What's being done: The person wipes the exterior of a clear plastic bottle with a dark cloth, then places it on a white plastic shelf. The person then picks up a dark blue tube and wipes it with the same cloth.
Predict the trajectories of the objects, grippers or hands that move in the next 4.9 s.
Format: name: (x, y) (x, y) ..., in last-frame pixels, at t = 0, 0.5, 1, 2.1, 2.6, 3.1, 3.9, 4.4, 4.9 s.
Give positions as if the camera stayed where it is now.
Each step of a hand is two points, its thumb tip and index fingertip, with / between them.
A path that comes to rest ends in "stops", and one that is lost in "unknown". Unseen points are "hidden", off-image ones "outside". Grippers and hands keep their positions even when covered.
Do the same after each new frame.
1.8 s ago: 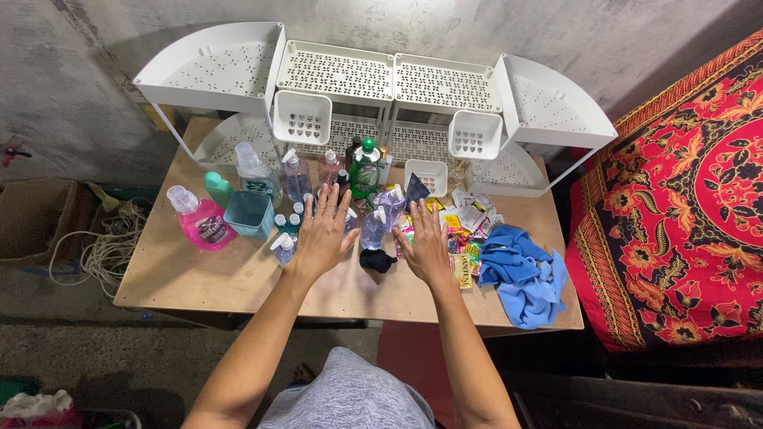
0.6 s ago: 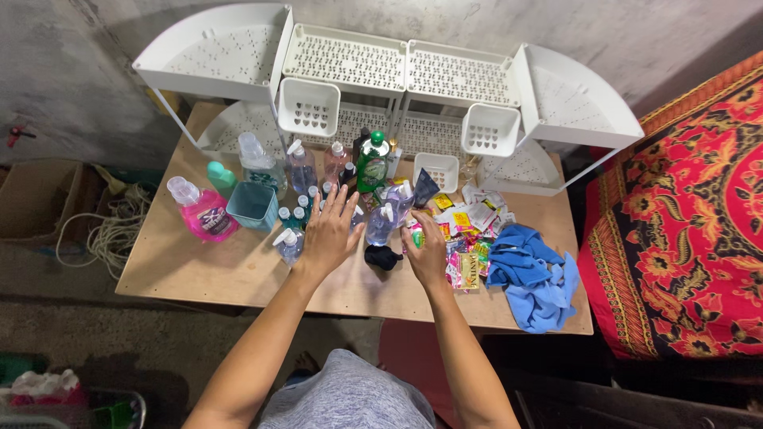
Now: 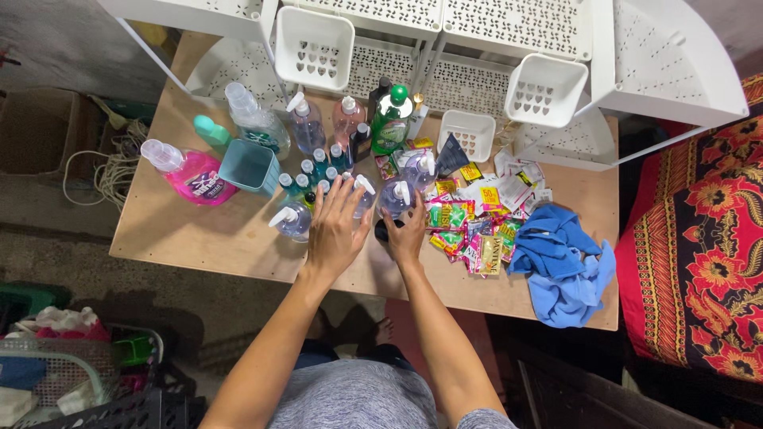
clear purple-tinted pump bottle: (396, 198) (392, 212) (382, 217) (395, 197) (400, 213) (401, 215) (405, 221) stops
small black cloth: (381, 230) (381, 230) (381, 230) (480, 186) (418, 189) (444, 177) (420, 190) (464, 207) (423, 201)
left hand: (367, 214)/(360, 187) (389, 237)/(374, 200) (370, 214)/(361, 210) (348, 200)/(353, 199) (362, 225)/(368, 211) (365, 226)/(371, 212) (372, 231)/(374, 213) (367, 236)/(369, 218) (364, 233)/(368, 215)
right hand: (382, 210)/(417, 190) (387, 240)/(415, 205) (374, 247)/(399, 199) (476, 211)/(488, 192) (416, 236)/(413, 214) (429, 231)/(432, 207) (409, 236)/(404, 215) (466, 206)/(464, 200) (413, 237)/(413, 215)

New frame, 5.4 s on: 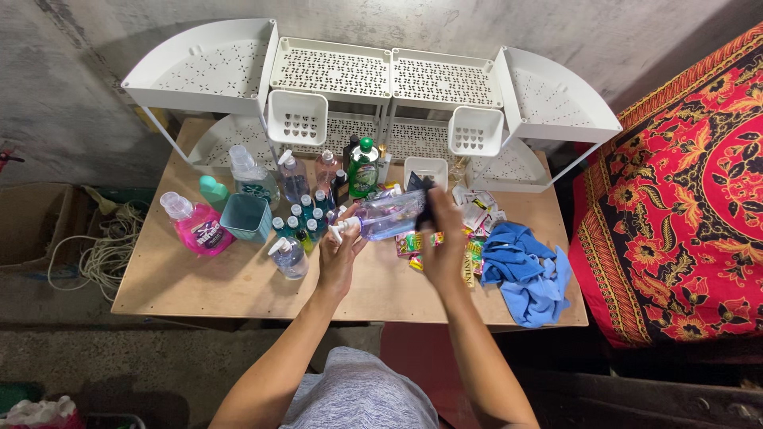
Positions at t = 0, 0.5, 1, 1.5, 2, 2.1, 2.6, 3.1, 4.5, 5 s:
small black cloth: (426, 210) (448, 212) (389, 207) (460, 201) (420, 223) (439, 211) (392, 228) (458, 203) (415, 217) (450, 197)
left hand: (356, 226)/(357, 205) (360, 232)/(360, 211) (365, 229)/(368, 210) (354, 223)/(355, 203) (357, 224)/(361, 207) (356, 224)/(359, 204) (373, 223)/(373, 200) (361, 222)/(363, 204) (361, 218)/(367, 200) (360, 215)/(366, 198)
right hand: (427, 224)/(436, 193) (453, 210)/(453, 193) (389, 240)/(380, 216) (475, 198)/(473, 181) (423, 218)/(424, 198) (448, 202)/(444, 190) (408, 223)/(405, 197) (467, 194)/(467, 185) (419, 220)/(420, 196) (461, 203)/(460, 187)

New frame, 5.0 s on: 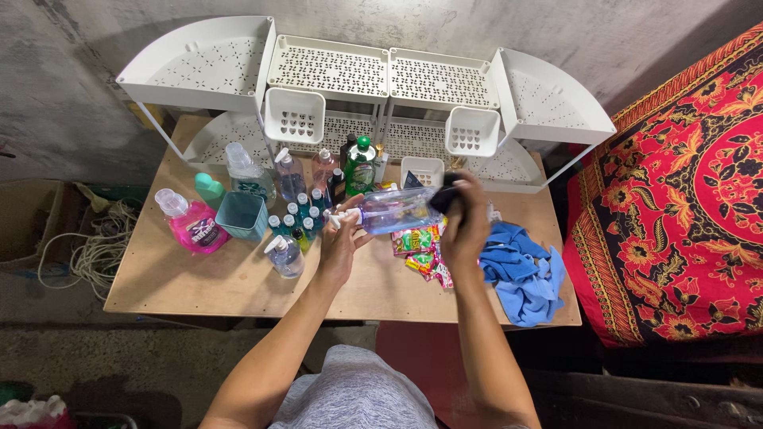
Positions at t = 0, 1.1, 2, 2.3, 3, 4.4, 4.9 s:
small black cloth: (445, 195) (374, 215) (368, 209) (441, 207) (405, 224) (388, 203) (454, 193)
right hand: (455, 202)/(454, 185) (374, 235)/(371, 205) (373, 240)/(364, 211) (446, 212)/(443, 188) (412, 223)/(411, 204) (384, 229)/(388, 208) (452, 192)/(455, 180)

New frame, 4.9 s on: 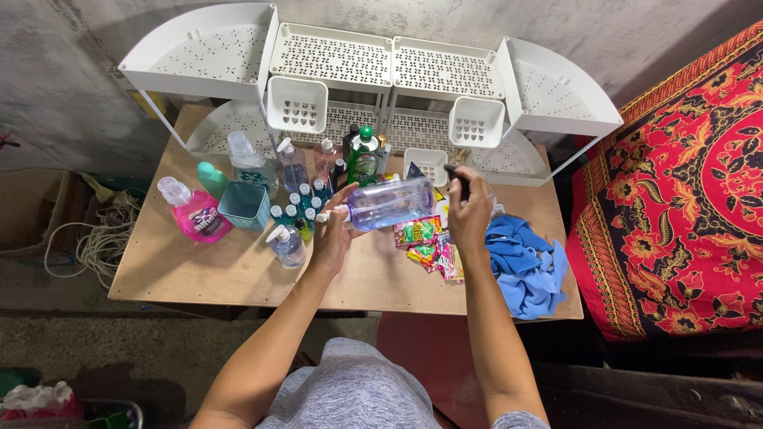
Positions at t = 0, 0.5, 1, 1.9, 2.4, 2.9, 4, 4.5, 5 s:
small black cloth: (458, 182) (401, 185) (432, 187) (383, 190) (447, 182) (394, 190) (459, 177) (414, 188) (434, 184)
right hand: (456, 181)/(459, 169) (396, 209)/(396, 185) (428, 196)/(433, 171) (392, 224)/(388, 193) (452, 187)/(450, 170) (393, 224)/(386, 196) (460, 179)/(463, 162) (412, 209)/(409, 185) (431, 203)/(437, 184)

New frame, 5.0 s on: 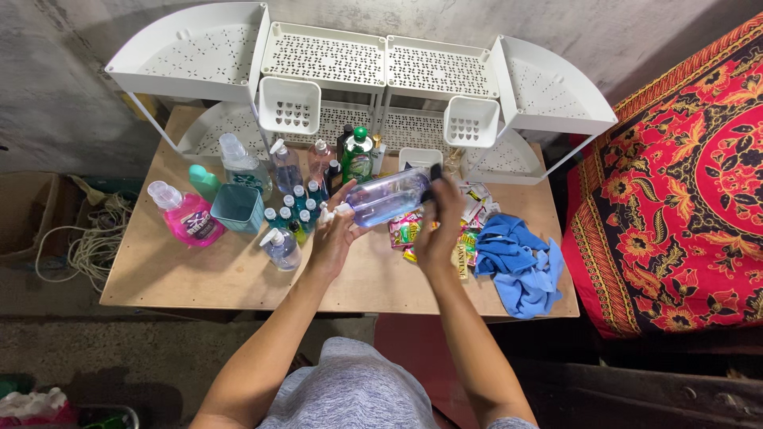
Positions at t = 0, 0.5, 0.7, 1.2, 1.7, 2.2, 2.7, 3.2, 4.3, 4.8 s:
small black cloth: (432, 185) (436, 189) (458, 186) (419, 194) (437, 190) (454, 185) (394, 204) (453, 178) (376, 196) (460, 184)
left hand: (351, 209)/(353, 181) (347, 217)/(355, 188) (349, 214)/(358, 190) (347, 214)/(360, 196) (350, 208)/(364, 191) (347, 210)/(360, 187) (347, 207)/(364, 189) (348, 206)/(362, 187) stops
right hand: (429, 204)/(435, 184) (441, 195)/(442, 177) (458, 192)/(464, 174) (421, 209)/(419, 186) (395, 219)/(393, 192) (461, 184)/(460, 171) (392, 220)/(389, 194) (451, 187)/(463, 166) (383, 219)/(375, 191) (470, 181)/(474, 163)

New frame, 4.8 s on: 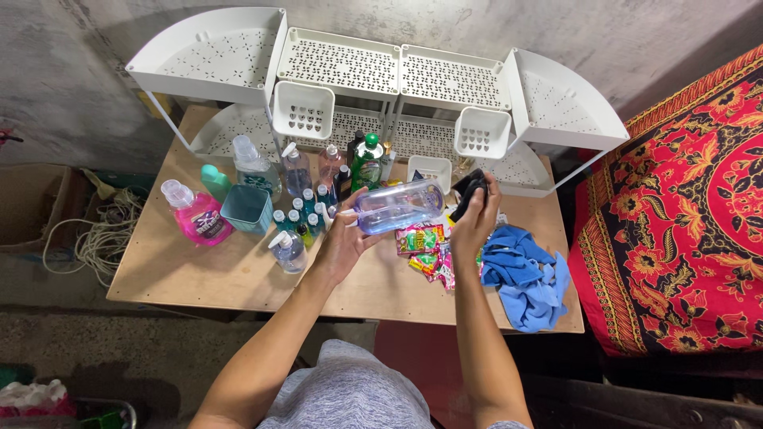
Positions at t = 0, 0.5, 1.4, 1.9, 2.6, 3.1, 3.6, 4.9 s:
small black cloth: (467, 193) (426, 205) (454, 193) (398, 216) (437, 207) (464, 201) (435, 207) hidden
left hand: (354, 213)/(365, 190) (356, 214)/(370, 195) (358, 214)/(372, 197) (359, 214)/(374, 194) (358, 206)/(373, 198) (353, 212)/(373, 203) (356, 216)/(372, 206) (352, 202)/(370, 198)
right hand: (477, 190)/(482, 173) (426, 212)/(429, 189) (456, 194)/(458, 176) (395, 223)/(401, 199) (385, 237)/(384, 214) (465, 199)/(473, 177) (435, 213)/(442, 190) (389, 230)/(386, 207)

